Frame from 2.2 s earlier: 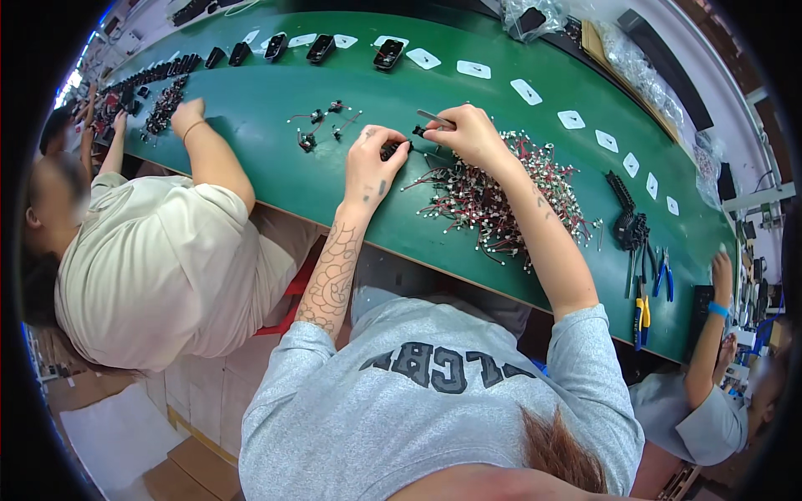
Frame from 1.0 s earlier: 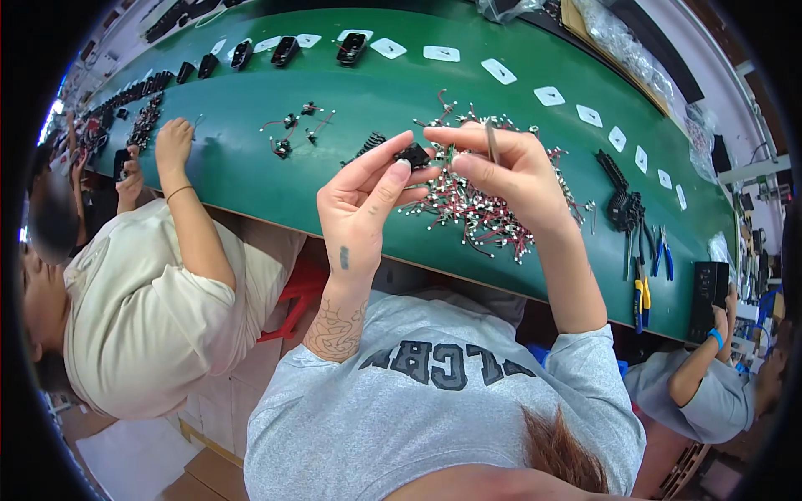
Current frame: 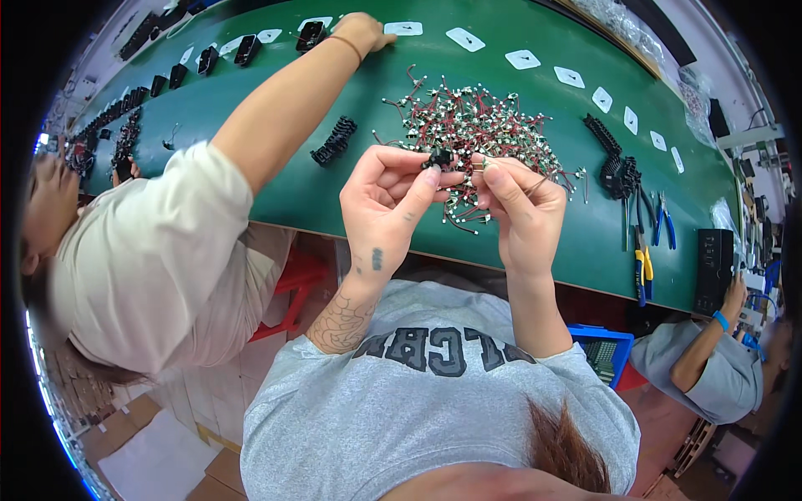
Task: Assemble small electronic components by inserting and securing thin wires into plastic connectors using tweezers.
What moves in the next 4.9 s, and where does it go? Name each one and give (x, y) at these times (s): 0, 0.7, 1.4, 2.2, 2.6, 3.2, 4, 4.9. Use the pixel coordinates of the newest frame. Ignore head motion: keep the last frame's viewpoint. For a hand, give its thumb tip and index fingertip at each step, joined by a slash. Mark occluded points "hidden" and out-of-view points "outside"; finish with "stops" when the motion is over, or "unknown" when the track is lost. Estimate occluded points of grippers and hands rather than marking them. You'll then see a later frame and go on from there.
metal tweezers: (534, 188) (550, 188) (541, 210) (526, 217) (529, 220) (520, 224) (486, 237) (472, 242)
small black plastic housing: (437, 159) (433, 172) (444, 165) (461, 180) (460, 188) (453, 182) (445, 178) (439, 183)
small green circuit board with red wire: (482, 163) (492, 170) (473, 179) (468, 186) (466, 191) (462, 185) (454, 183) (446, 187)
left hand: (434, 179)/(430, 156) (434, 184)/(436, 153) (436, 175)/(435, 139) (454, 199)/(449, 158) (461, 207)/(459, 166) (453, 204)/(450, 162) (449, 203)/(444, 163) (439, 204)/(432, 165)
right hand: (485, 175)/(481, 158) (496, 177)/(493, 156) (479, 193)/(479, 168) (475, 196)/(477, 174) (476, 201)/(480, 185) (470, 198)/(473, 183) (461, 196)/(464, 181) (455, 202)/(458, 187)

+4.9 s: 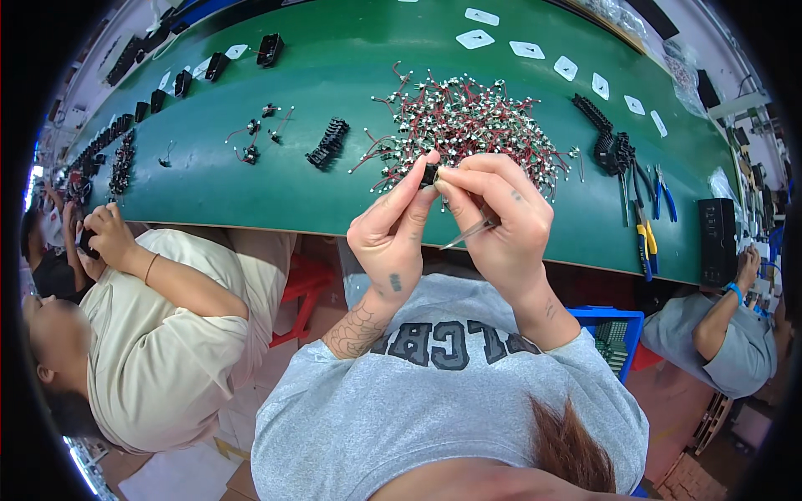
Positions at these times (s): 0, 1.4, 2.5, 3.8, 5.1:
metal tweezers: (470, 232) (475, 257) (545, 207) (554, 251) (623, 209)
small black plastic housing: (430, 175) (434, 189) (462, 203) (485, 240) (487, 215)
small green circuit board with red wire: (437, 179) (440, 192) (456, 206) (477, 240) (482, 217)
left hand: (433, 197)/(422, 159) (441, 213)/(428, 172) (439, 208)/(452, 177) (468, 242)/(472, 213) (476, 215)/(472, 193)
right hand: (448, 193)/(449, 178) (452, 204)/(452, 192) (506, 219)/(497, 189) (512, 268)/(507, 240) (612, 192)/(569, 184)

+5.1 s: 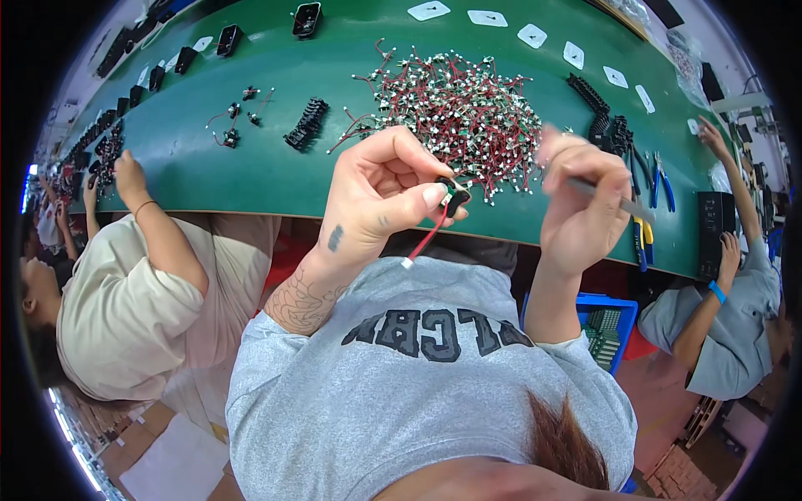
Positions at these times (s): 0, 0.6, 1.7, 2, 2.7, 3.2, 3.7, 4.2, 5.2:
metal tweezers: (604, 195) (585, 200) (544, 234) (552, 224) (572, 202) (531, 172) (517, 192) (521, 197) (528, 208)
small black plastic housing: (452, 195) (454, 190) (427, 178) (436, 169) (449, 161) (450, 167) (444, 175) (466, 156) (442, 188)
small green circuit board with red wire: (447, 198) (448, 194) (436, 190) (447, 186) (449, 167) (453, 177) (450, 184) (471, 168) (440, 191)
left hand: (441, 196)/(437, 172) (439, 208)/(448, 171) (429, 201)/(445, 167) (435, 188)/(445, 157) (440, 173)/(451, 139) (438, 190)/(451, 146) (439, 200)/(451, 158) (453, 186)/(453, 142) (435, 200)/(450, 173)
right hand: (593, 176)/(543, 165) (641, 186)/(547, 151) (463, 213)/(454, 183) (453, 206)/(451, 180) (513, 169)/(511, 146) (471, 179)/(471, 168) (462, 185)/(465, 180) (471, 170)/(476, 172) (489, 230)/(478, 190)

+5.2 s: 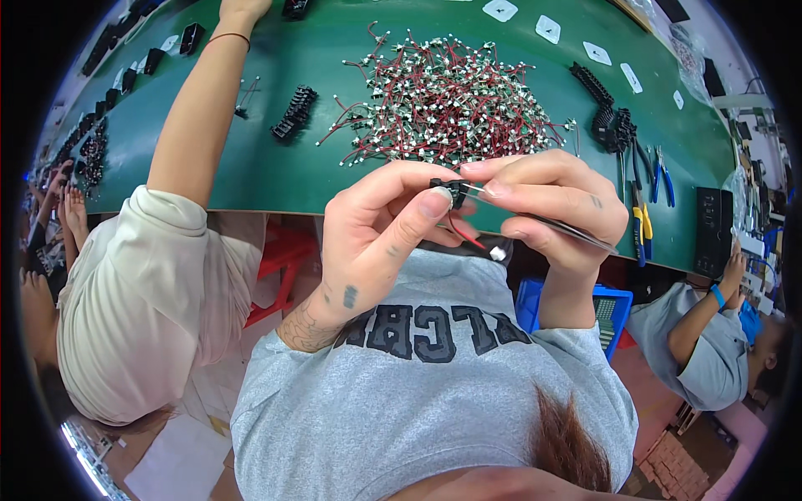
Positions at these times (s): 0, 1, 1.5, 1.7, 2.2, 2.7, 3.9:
metal tweezers: (546, 219) (550, 239) (551, 249) (542, 236) (546, 229) (546, 219) (536, 243)
small black plastic housing: (450, 192) (443, 205) (440, 202) (448, 209) (454, 208) (455, 204) (437, 206)
small green circuit board with red wire: (447, 195) (457, 205) (442, 210) (448, 218) (452, 216) (453, 212) (441, 213)
left hand: (442, 205)/(459, 175) (442, 227)/(462, 181) (428, 228)/(451, 186) (430, 228)/(454, 197) (434, 223)/(456, 199) (436, 219)/(457, 194) (446, 231)/(458, 210)
right hand: (504, 242)/(492, 197) (480, 247)/(480, 212) (502, 265)/(498, 219) (498, 258)/(491, 211) (495, 253)/(490, 208) (504, 241)/(491, 202) (490, 256)/(489, 216)

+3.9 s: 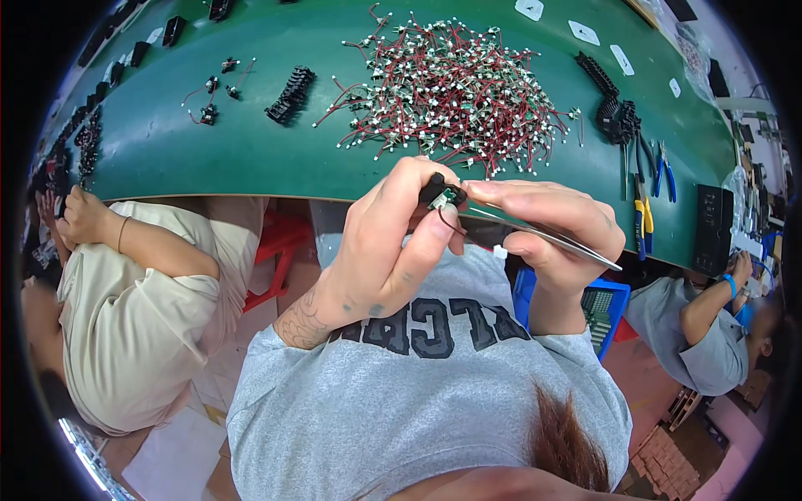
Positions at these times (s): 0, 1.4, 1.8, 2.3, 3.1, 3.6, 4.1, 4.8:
metal tweezers: (544, 233) (510, 287) (504, 281) (515, 278) (521, 269) (517, 253) (566, 222) (531, 194)
small black plastic housing: (440, 192) (433, 190) (425, 184) (418, 192) (436, 187) (431, 182) (427, 184) (436, 187)
small green circuit board with red wire: (444, 199) (440, 200) (430, 192) (416, 199) (439, 195) (435, 187) (429, 191) (428, 190)
left hand: (448, 218)/(462, 196) (449, 213)/(450, 182) (433, 206)/(439, 175) (405, 192)/(426, 180) (433, 196)/(459, 201) (432, 201)/(460, 200) (420, 192)/(446, 202) (415, 172)/(459, 196)
right hand: (495, 245)/(494, 204) (450, 247)/(455, 226) (450, 234)/(445, 216) (449, 227)/(433, 212) (458, 219)/(449, 207) (462, 222)/(457, 205) (530, 220)/(530, 191) (514, 190)/(498, 174)

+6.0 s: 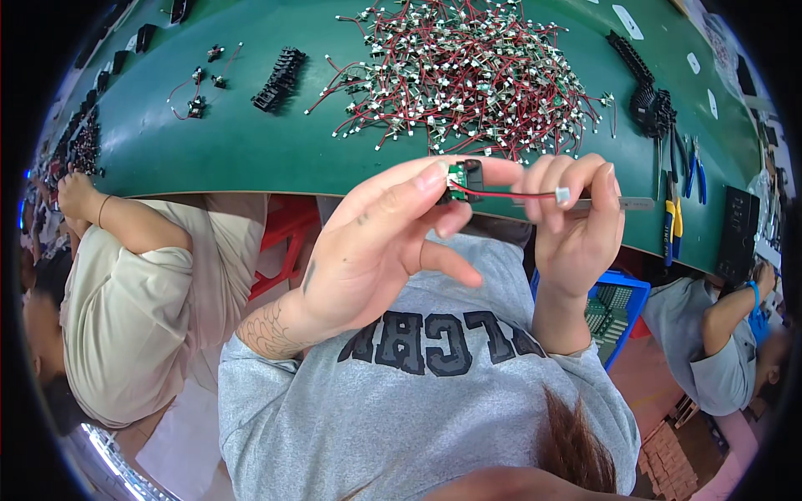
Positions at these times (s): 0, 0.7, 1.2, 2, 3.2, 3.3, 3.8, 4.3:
metal tweezers: (591, 203) (540, 211) (548, 218) (565, 222) (506, 225) (509, 228) (523, 244) (535, 244)
small black plastic housing: (466, 180) (473, 190) (468, 203) (458, 191) (444, 181) stops
small green circuit board with red wire: (456, 182) (474, 203) (472, 215) (459, 197) (452, 191) (454, 187) (452, 195) (449, 186)
left hand: (434, 158)/(495, 163) (456, 225)/(450, 161) (451, 233)/(464, 181) (444, 208)/(468, 177) (441, 205)/(456, 164) (442, 201)/(460, 163) (437, 206)/(461, 174) (436, 202)/(454, 168)
right hand: (582, 174)/(547, 163) (475, 212)/(484, 192) (474, 223)/(485, 213) (610, 232)/(540, 187) (474, 236)/(479, 210) (479, 233)/(487, 205) (480, 240)/(490, 214) (504, 247)/(495, 217)

